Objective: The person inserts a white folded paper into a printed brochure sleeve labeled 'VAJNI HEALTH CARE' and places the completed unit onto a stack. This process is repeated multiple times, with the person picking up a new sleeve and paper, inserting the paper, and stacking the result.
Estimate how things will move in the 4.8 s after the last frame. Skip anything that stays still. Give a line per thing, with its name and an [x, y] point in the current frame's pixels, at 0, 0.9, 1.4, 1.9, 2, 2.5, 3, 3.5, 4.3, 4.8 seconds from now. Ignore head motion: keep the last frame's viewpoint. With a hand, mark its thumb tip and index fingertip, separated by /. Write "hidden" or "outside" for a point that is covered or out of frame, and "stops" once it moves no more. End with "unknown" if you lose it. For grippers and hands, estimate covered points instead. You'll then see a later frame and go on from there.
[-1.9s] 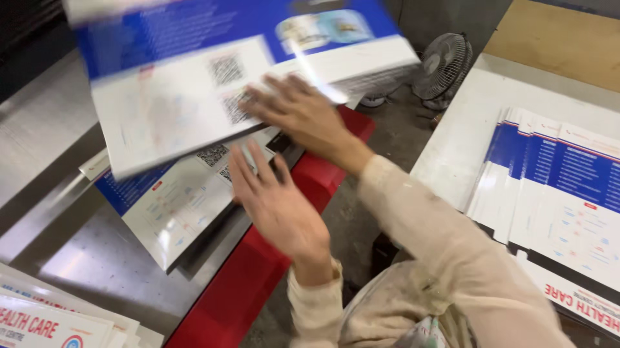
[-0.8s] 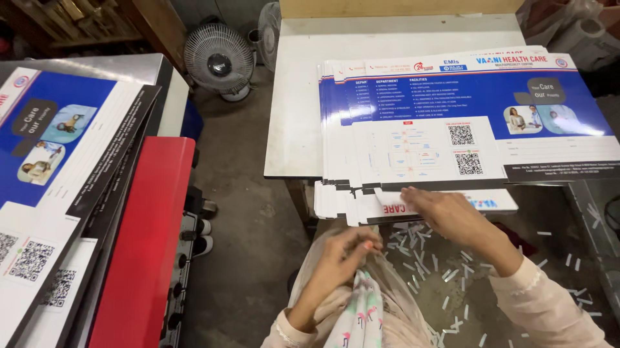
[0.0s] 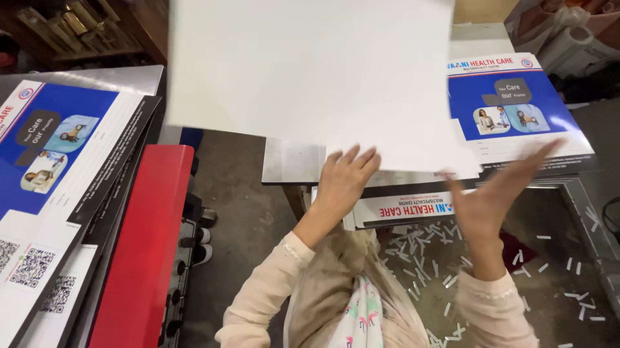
printed health care folder: [315, 72] [353, 108] [404, 134] [431, 102] [432, 116] [438, 112] [421, 122] [397, 120] [397, 120] [410, 125]
left hand: [367, 170]/[379, 155] [369, 154]/[355, 129] [349, 127]/[338, 122] [345, 175]/[343, 161] [356, 186]/[354, 177] [360, 186]/[349, 143] [363, 196]/[366, 185] [360, 193]/[364, 185] [361, 196]/[361, 191] [360, 197]/[360, 192]
right hand: [438, 177]/[490, 147] [456, 164]/[472, 145] [446, 241]/[442, 238] [379, 187]/[369, 182] [373, 183]/[368, 178] [370, 184]/[373, 170] [384, 191]/[392, 168] [361, 187]/[367, 156] [361, 186]/[361, 160] [361, 187]/[362, 163]

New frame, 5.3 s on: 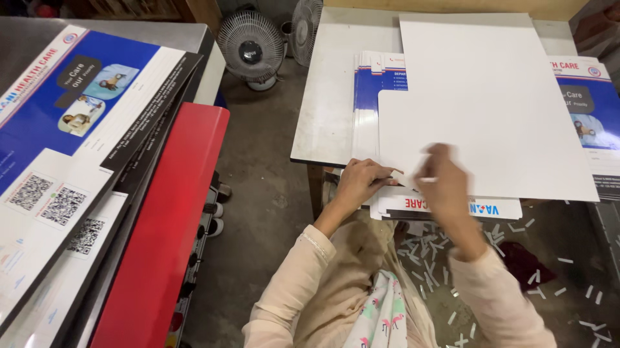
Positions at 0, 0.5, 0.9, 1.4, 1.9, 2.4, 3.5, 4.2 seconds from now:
printed health care folder: [480, 111] [478, 107] [383, 112] [360, 105] [372, 109] [367, 103] [364, 127] [118, 102]
left hand: [390, 182]/[390, 175] [408, 187]/[401, 187] [415, 210]/[417, 198] [397, 160]/[386, 125] [399, 159]/[387, 127] [434, 201]/[436, 164] [341, 192]/[347, 171] [80, 207]/[90, 190]
right hand: [427, 173]/[435, 153] [441, 215]/[448, 207] [466, 222]/[471, 215] [470, 181]/[485, 180] [427, 161]/[453, 115] [448, 219]/[468, 178] [425, 188]/[427, 181] [130, 213]/[67, 202]

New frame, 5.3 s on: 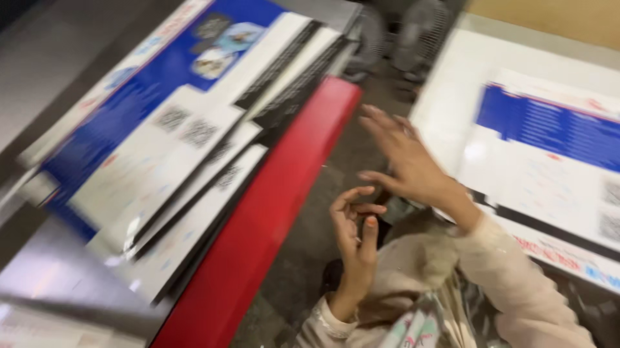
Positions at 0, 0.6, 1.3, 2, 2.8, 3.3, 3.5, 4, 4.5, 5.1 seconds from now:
printed health care folder: [572, 164] outside outside [537, 136] outside outside outside outside outside outside
left hand: [372, 217]/[358, 191] [492, 277]/[490, 263] [539, 211]/[575, 201] [523, 193]/[521, 165] [597, 157]/[592, 148] [502, 222]/[501, 215] [494, 217]/[497, 198] [503, 234]/[520, 211] [506, 225]/[520, 216] [507, 228]/[519, 221]
right hand: [366, 179]/[372, 121] [529, 245]/[527, 218] outside [562, 213]/[577, 186] [618, 341]/outside [527, 225]/[520, 217] [516, 223]/[529, 204] [528, 232]/[535, 222] [537, 226]/[574, 203] [525, 224]/[544, 192]

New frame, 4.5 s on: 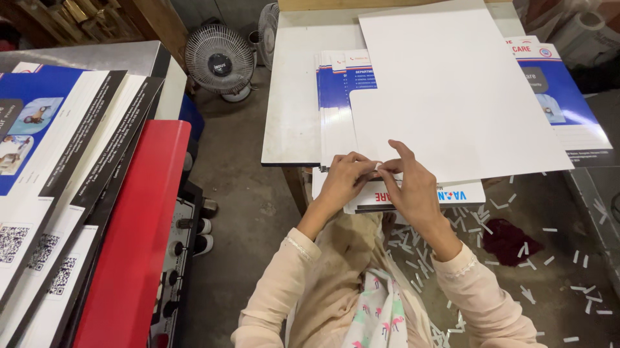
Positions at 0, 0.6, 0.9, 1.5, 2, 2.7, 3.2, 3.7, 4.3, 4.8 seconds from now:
printed health care folder: [450, 95] [454, 94] [452, 96] [448, 100] [382, 97] [305, 104] [303, 107] [300, 98] [350, 110] [373, 115]
left hand: [373, 176]/[379, 165] [374, 179]/[379, 169] [373, 179]/[381, 169] [374, 173]/[376, 166] [411, 198]/[406, 195] [348, 147]/[324, 124] [345, 150]/[322, 128] [363, 162]/[364, 136] [365, 169]/[358, 137] [393, 222]/[402, 186]
right hand: [382, 169]/[394, 140] [380, 171]/[381, 139] [380, 171]/[383, 141] [488, 210]/[492, 197] [433, 199]/[432, 186] [432, 164]/[436, 146] [365, 181]/[392, 134] [421, 115]/[453, 57] [405, 213]/[403, 177] [406, 209]/[402, 203]

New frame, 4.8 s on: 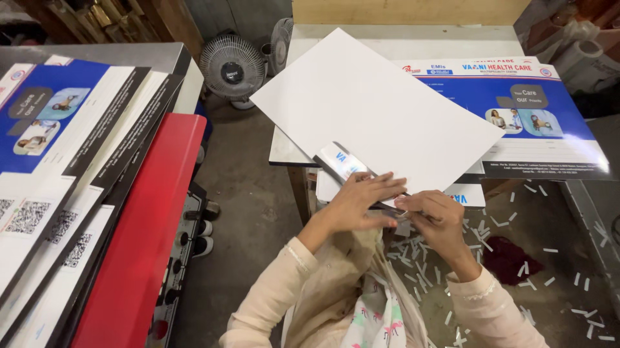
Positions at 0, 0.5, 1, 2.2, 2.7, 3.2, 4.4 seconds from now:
printed health care folder: [378, 121] [384, 110] outside [59, 131] stops
printed health care folder: [504, 121] [504, 121] [504, 121] [458, 117] [499, 84] [339, 93] [431, 136]
left hand: [393, 223]/[403, 189] [338, 168]/[341, 147] [34, 201]/[55, 163] [370, 237]/[369, 220] [442, 159]/[453, 126] [378, 169]/[378, 159] [359, 109]/[356, 111]
right hand: [406, 210]/[402, 205] [366, 181]/[361, 168] [111, 165]/[63, 144] [386, 194]/[376, 178] [446, 190]/[455, 170] [410, 175]/[414, 154] [459, 231]/[461, 225]

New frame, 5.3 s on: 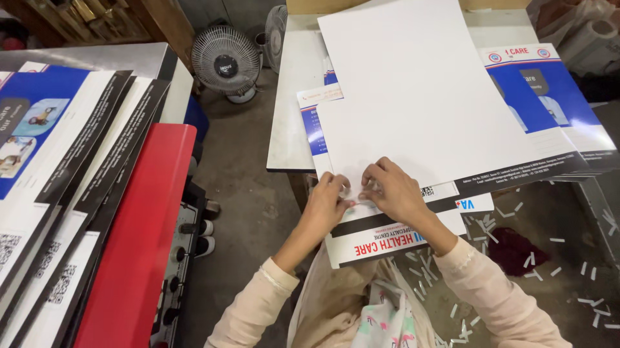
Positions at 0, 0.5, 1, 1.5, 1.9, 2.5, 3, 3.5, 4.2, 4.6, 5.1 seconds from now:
printed health care folder: [421, 102] [417, 105] [432, 116] [432, 119] [432, 116] [434, 117] [432, 115] [429, 121] [347, 109] [341, 105] [342, 107]
left hand: [353, 201]/[347, 187] [354, 203]/[337, 169] [360, 215]/[363, 199] [372, 209]/[376, 199] [369, 209]/[374, 199] [370, 210]/[373, 203] [365, 209]/[369, 201] [376, 208]/[373, 204] [369, 169]/[357, 155] [373, 151]/[353, 128] [371, 155]/[351, 134]
right hand: [361, 198]/[367, 185] [372, 213]/[364, 200] [378, 207]/[375, 200] [381, 203]/[385, 186] [378, 201]/[380, 180] [375, 201]/[373, 182] [372, 204]/[371, 183] [482, 227]/[481, 212] [467, 185]/[469, 181] [460, 169]/[473, 162] [417, 143]/[435, 102]

